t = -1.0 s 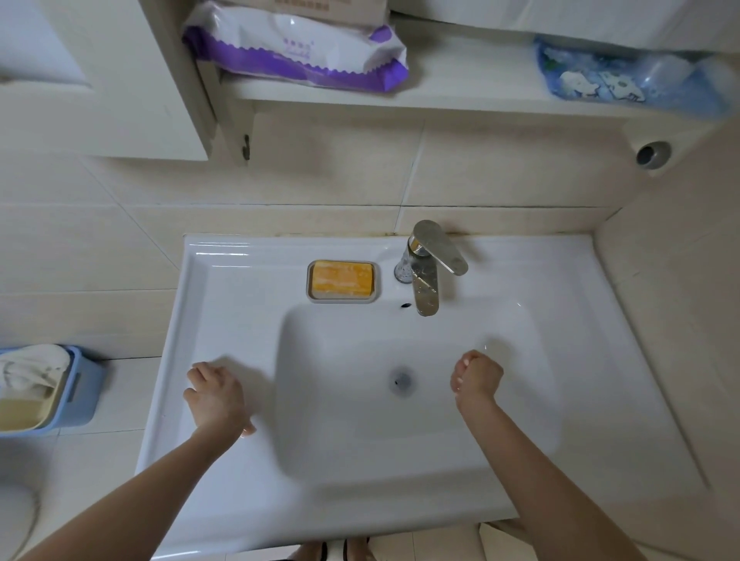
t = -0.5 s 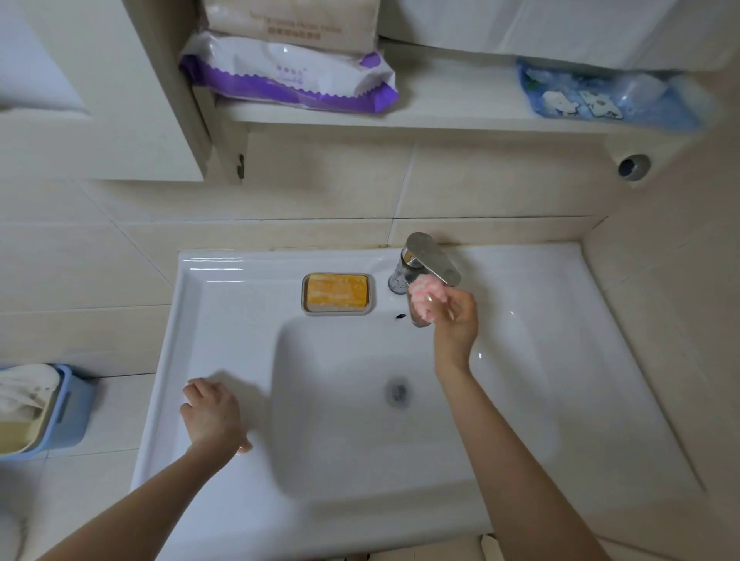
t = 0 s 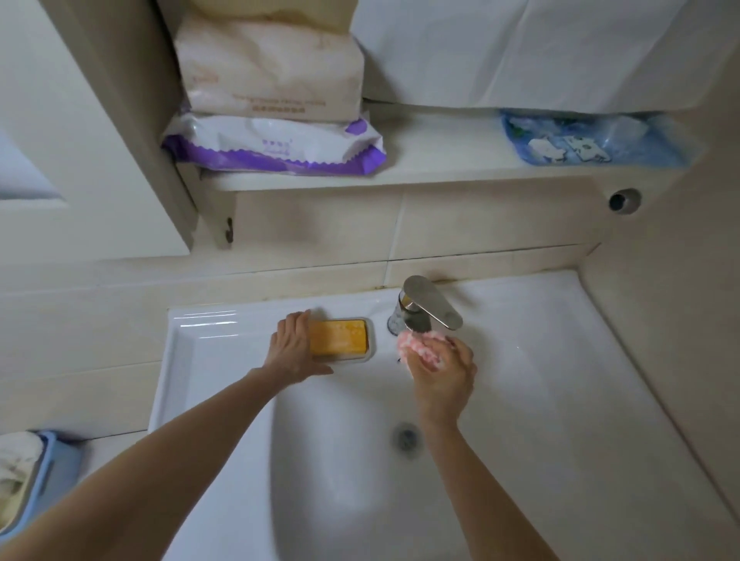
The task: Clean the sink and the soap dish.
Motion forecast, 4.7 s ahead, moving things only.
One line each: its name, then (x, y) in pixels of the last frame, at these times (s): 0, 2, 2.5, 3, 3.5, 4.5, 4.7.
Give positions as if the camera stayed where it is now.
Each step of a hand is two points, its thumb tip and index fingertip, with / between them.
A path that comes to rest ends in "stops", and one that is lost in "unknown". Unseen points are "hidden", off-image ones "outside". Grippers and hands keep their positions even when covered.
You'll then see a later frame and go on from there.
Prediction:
soap dish with orange soap bar: (336, 339) (476, 131) (467, 156) stops
pink and white striped cloth: (421, 349) (517, 377) (501, 381) hidden hidden (403, 448) (411, 411)
left hand: (332, 371)/(308, 310) (485, 170)/(467, 84) (505, 365)/(499, 366) (413, 385)/(458, 396) (316, 534)/(322, 519) (376, 422)/(403, 442) (400, 387)/(399, 401)
right hand: (408, 354)/(424, 340) (507, 370)/(507, 332) (492, 368)/(498, 372) (415, 392)/(374, 393) (467, 357)/(456, 351) (394, 416)/(386, 430) (404, 395)/(401, 398)

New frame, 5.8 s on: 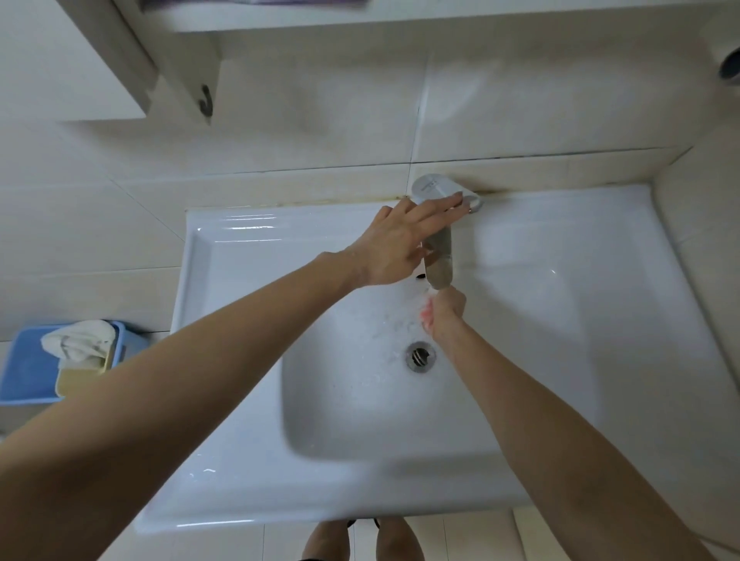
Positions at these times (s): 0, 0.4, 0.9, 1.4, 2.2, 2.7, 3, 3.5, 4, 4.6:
pink and white striped cloth: (429, 312) (425, 304) (426, 305) (365, 314) (537, 386) (523, 381) (515, 393) (494, 378) (480, 361) (516, 354)
chrome faucet lever: (446, 194) (447, 194) (454, 208) stops
left hand: (417, 248)/(464, 200) (412, 250)/(462, 204) (414, 257)/(461, 226) (253, 346)/(282, 334) (257, 371)/(284, 360) (257, 375)/(285, 366) (253, 376)/(285, 363) (255, 389)/(285, 377) (256, 384)/(284, 370) (259, 369)/(288, 359)
right hand: (435, 302)/(425, 299) (425, 299)/(411, 298) (426, 289)/(409, 290) (353, 306)/(359, 296) (539, 378)/(531, 376) (515, 364)/(516, 359) (510, 354)/(512, 359) (503, 375)/(500, 368) (488, 358)/(482, 351) (494, 320)/(493, 303)

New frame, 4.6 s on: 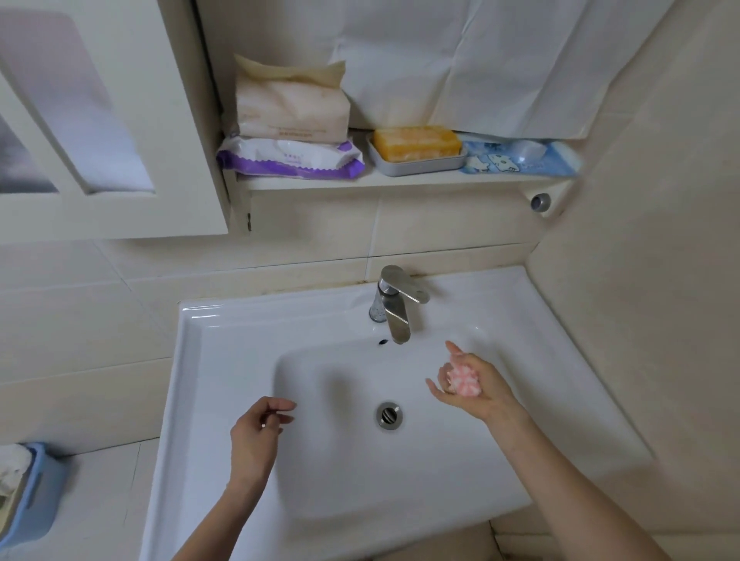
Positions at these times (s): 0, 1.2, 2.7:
pink and white striped cloth: (462, 378) (519, 330) outside
left hand: (266, 424)/(293, 410) (345, 377)/(373, 372) outside
right hand: (444, 354)/(441, 346) (527, 331)/(522, 320) outside

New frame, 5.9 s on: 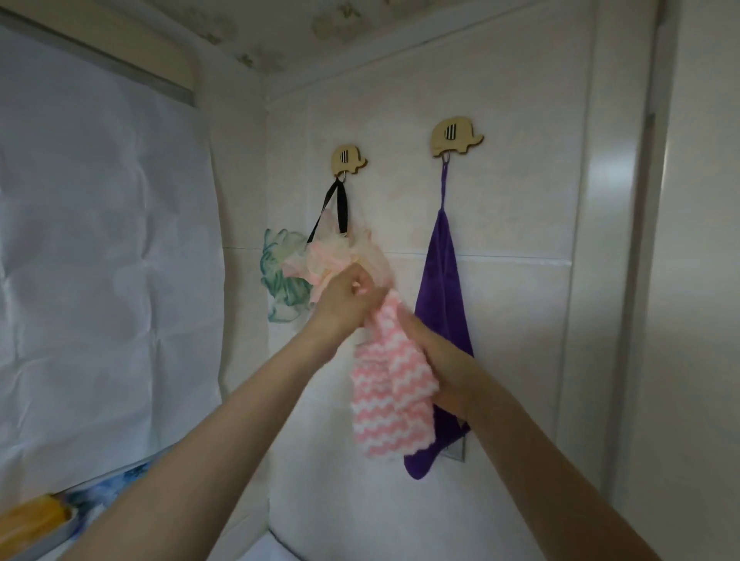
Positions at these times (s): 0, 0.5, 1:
pink and white striped cloth: (391, 379) (376, 305) (408, 281)
left hand: (386, 291)/(374, 295) (409, 232)/(394, 248) (417, 229)/(398, 231)
right hand: (390, 309)/(370, 320) (458, 231)/(447, 238) (439, 217)/(433, 215)

